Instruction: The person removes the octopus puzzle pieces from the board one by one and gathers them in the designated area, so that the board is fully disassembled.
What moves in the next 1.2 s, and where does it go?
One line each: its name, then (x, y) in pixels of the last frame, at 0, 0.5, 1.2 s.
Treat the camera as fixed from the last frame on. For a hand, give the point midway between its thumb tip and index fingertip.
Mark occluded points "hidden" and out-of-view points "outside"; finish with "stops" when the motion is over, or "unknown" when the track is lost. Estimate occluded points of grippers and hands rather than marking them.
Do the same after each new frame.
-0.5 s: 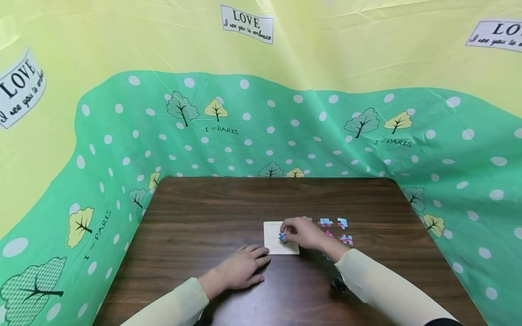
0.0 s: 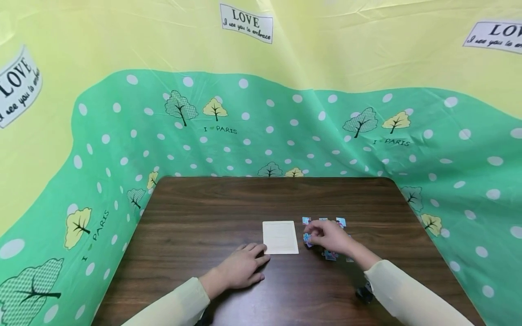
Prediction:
blue jigsaw puzzle piece: (308, 239) (313, 253) (312, 255)
right hand: (316, 238) (322, 250) (322, 253)

